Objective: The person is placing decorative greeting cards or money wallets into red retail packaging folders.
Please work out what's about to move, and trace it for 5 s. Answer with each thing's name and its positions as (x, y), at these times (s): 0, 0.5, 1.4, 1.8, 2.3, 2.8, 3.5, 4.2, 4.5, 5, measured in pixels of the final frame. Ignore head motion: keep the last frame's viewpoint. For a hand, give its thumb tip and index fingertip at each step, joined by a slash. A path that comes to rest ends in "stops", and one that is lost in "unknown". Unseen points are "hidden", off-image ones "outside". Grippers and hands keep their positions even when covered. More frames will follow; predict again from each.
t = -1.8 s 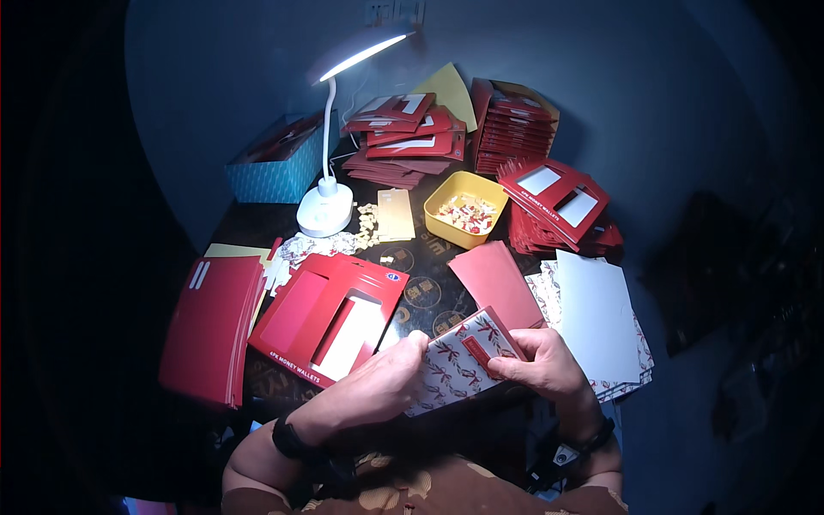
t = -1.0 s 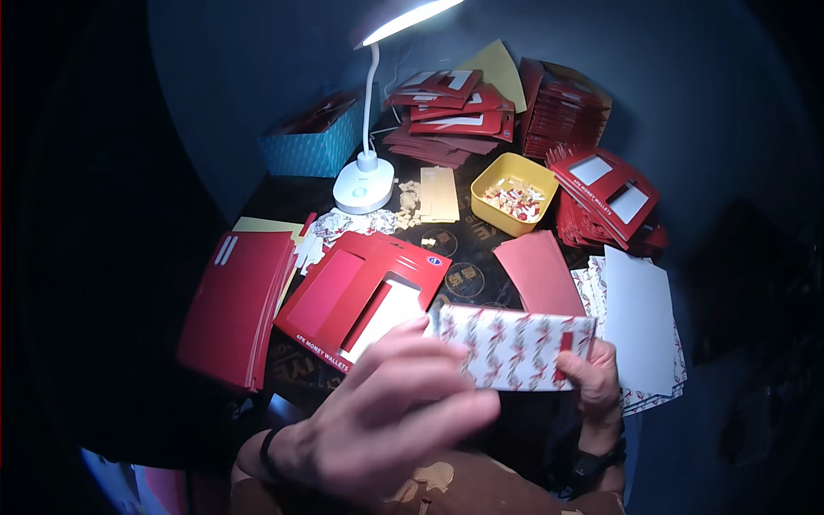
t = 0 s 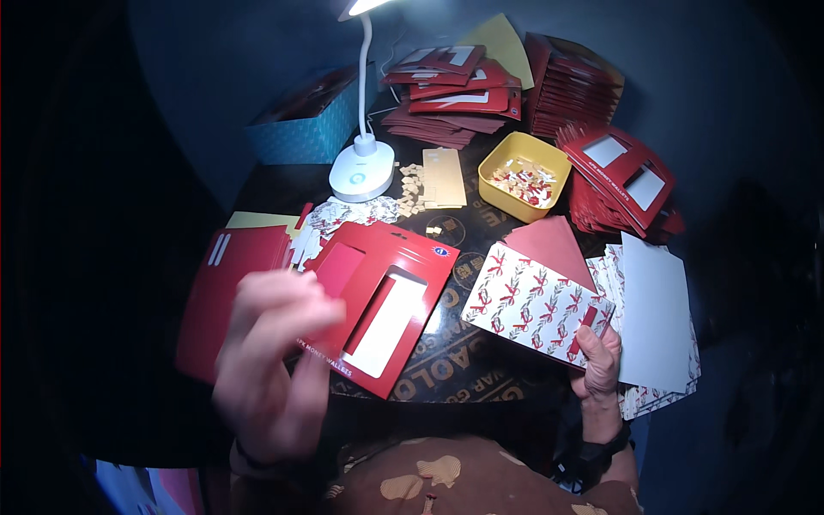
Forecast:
white floral money wallet bundle: (536, 304) (540, 297) (542, 328) (548, 360) (534, 371) (532, 368) (535, 368) (534, 371) (523, 378) (513, 379)
red windowed packaging folder: (372, 300) (359, 301) (390, 351) (395, 351) (393, 347) (392, 346) (392, 344) stops
left hand: (325, 363)/(331, 337) (353, 330)/(333, 285) (359, 352)/(378, 323) (363, 351)/(380, 318) (367, 351)/(385, 315) (358, 349)/(376, 317) (355, 357)/(373, 321) (369, 359)/(373, 323) (373, 355)/(383, 323) (377, 352)/(386, 320)
right hand: (578, 328)/(574, 304) (585, 325)/(578, 299) (593, 352)/(585, 327) (596, 378)/(589, 354) (578, 383)/(572, 364) (577, 381)/(571, 362) (578, 382)/(573, 363) (576, 383)/(569, 369) (565, 387)/(559, 371) (548, 388)/(542, 367)

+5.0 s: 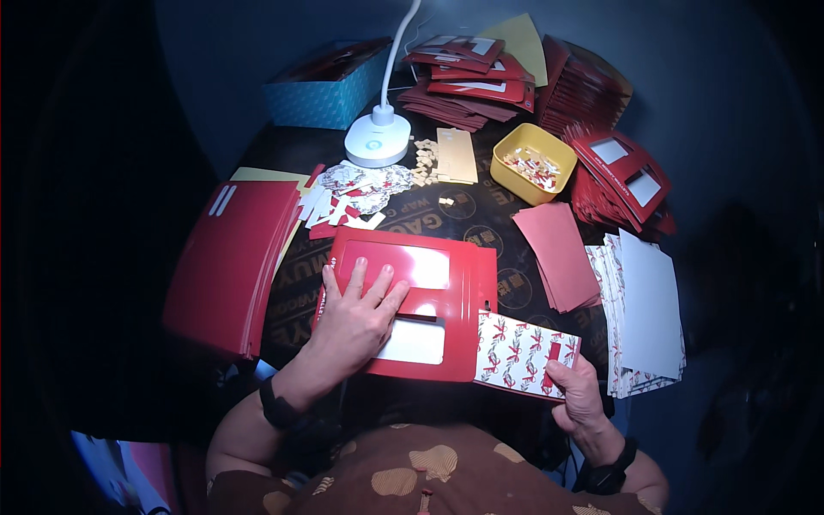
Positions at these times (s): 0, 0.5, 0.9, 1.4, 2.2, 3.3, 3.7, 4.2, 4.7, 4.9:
white floral money wallet bundle: (515, 353) (519, 363) (519, 373) (521, 382) (534, 382) (537, 383) (536, 383) (536, 381) stops
red windowed packaging folder: (406, 304) (409, 312) (412, 318) (416, 324) stops
left hand: (385, 313)/(399, 282) (392, 324)/(405, 292) (394, 322)/(400, 294) (400, 329)/(403, 303) (423, 333)/(407, 315) (423, 338)/(413, 323) (426, 339)/(413, 322) (428, 337)/(411, 320) (436, 338)/(412, 324) (438, 337)/(414, 323)
right hand: (547, 364)/(542, 344) (548, 376)/(542, 355) (547, 384)/(542, 362) (543, 389)/(538, 367) (550, 389)/(544, 367) (552, 387)/(544, 364) (552, 387)/(543, 365) (553, 389)/(538, 369) (545, 388)/(538, 362) (544, 386)/(537, 361)

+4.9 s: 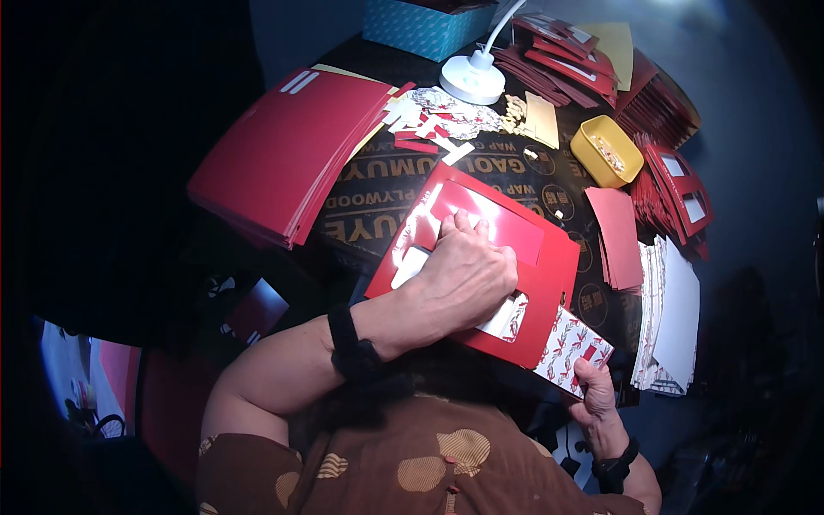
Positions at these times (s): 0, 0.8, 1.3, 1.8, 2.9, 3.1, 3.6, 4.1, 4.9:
white floral money wallet bundle: (566, 350) (571, 352) (573, 351) (578, 347) (585, 335) (586, 335) (586, 334) (580, 348) (587, 338)
right hand: (576, 362)/(571, 336) (581, 362)/(577, 339) (583, 359)/(579, 337) (588, 355)/(583, 333) (600, 339)/(595, 319) (600, 339)/(595, 318) (603, 339)/(598, 318) (595, 358)/(591, 336) (602, 343)/(597, 321)

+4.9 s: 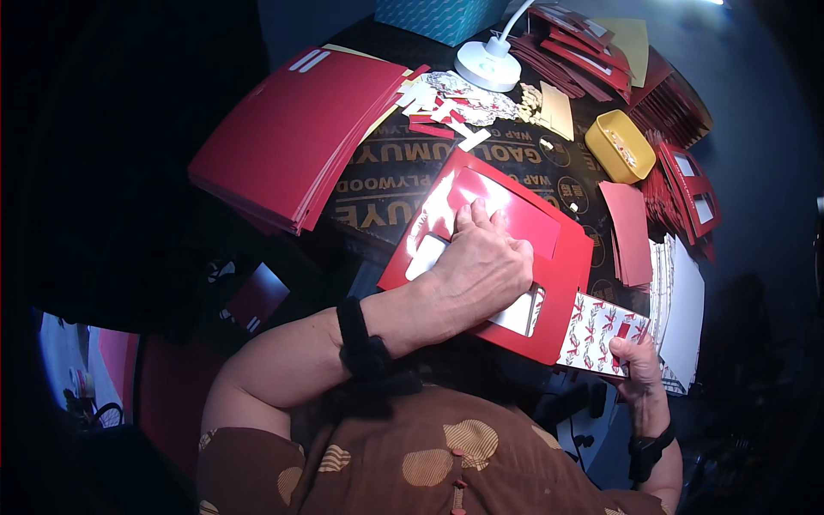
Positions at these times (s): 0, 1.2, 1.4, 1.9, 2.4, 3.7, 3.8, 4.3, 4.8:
white floral money wallet bundle: (596, 333) (597, 326) (596, 325) (596, 322) (597, 320) (599, 319) (603, 317) (608, 301) (616, 295)
left hand: (496, 261)/(491, 245) (497, 261)/(491, 246) (500, 260)/(491, 246) (498, 259)/(491, 249) (501, 262)/(492, 249) (502, 258)/(491, 250) (506, 251)/(496, 244) (498, 270)/(522, 265) (511, 255)/(527, 250)
right hand: (611, 340)/(606, 317) (614, 329)/(607, 301) (616, 329)/(609, 301) (617, 324)/(609, 298) (616, 321)/(609, 297) (621, 325)/(613, 302) (624, 324)/(618, 298) (631, 315)/(628, 287) (635, 313)/(634, 290)

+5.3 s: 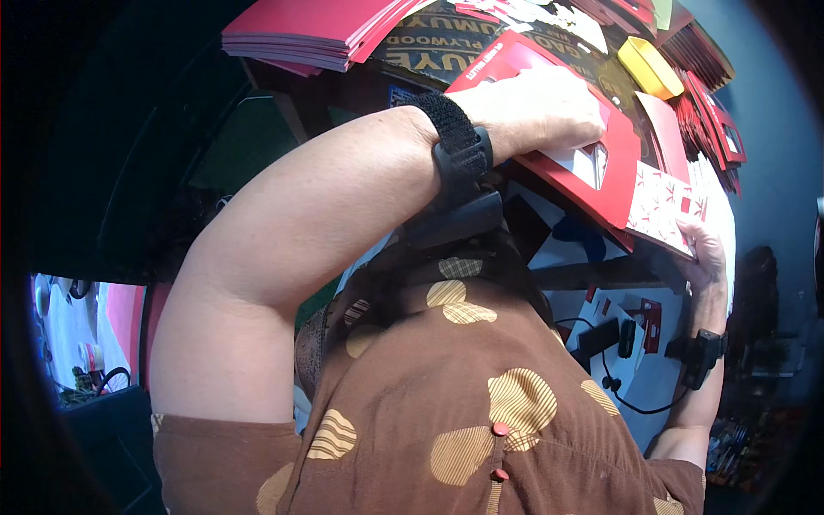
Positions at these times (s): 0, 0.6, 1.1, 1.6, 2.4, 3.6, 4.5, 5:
white floral money wallet bundle: (661, 209) (654, 211) (628, 236) (609, 234) (595, 228) (710, 70) hidden hidden
red windowed packaging folder: (551, 126) (548, 122) (555, 132) (552, 136) (549, 137) (661, 43) (638, 37) (617, 51)
left hand: (572, 129)/(581, 129) (562, 132)/(577, 134) (563, 143)/(542, 128) (565, 153)/(540, 114) (561, 158)/(540, 115) (605, 9)/(609, 4) (558, 15)/(568, 3) (555, 31)/(551, 8)
right hand: (680, 220)/(675, 202) (672, 230)/(667, 214) (639, 240)/(628, 226) (619, 235)/(599, 249) (591, 234)/(584, 266) (732, 94)/(731, 78) (709, 68)/(712, 63) (653, 97)/(663, 71)

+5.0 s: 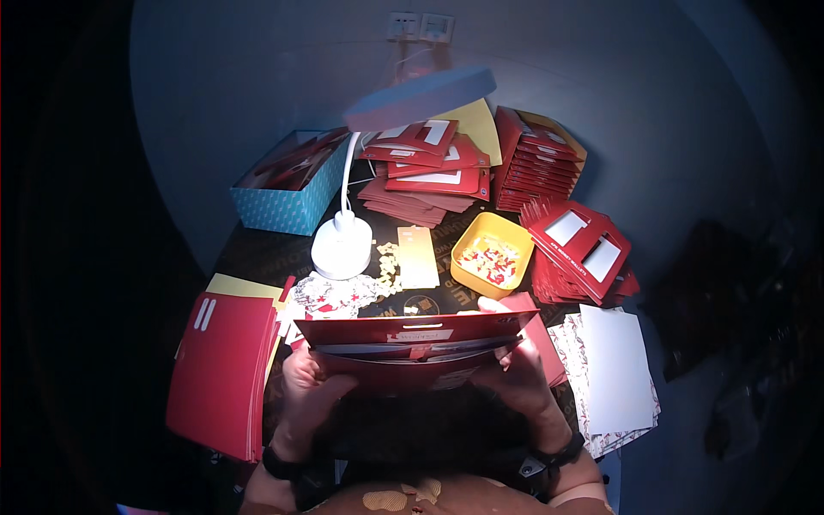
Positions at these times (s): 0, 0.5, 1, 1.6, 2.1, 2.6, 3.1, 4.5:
red windowed packaging folder: (415, 353) (435, 398) (432, 400) (458, 418) (465, 430) (469, 435) (470, 434) (480, 443)
left hand: (354, 380)/(347, 342) (373, 404)/(373, 381) (377, 414)/(386, 385) (408, 452)/(419, 415) (410, 455)/(428, 416) (409, 456)/(425, 417) (410, 460)/(426, 419) (405, 466)/(427, 424)
right hand: (461, 378)/(475, 314) (506, 415)/(561, 361) (520, 435)/(534, 423) (468, 438)/(456, 428) (508, 451)/(500, 443) (475, 467)/(469, 457) (454, 474)/(449, 465) (509, 507)/(506, 491)

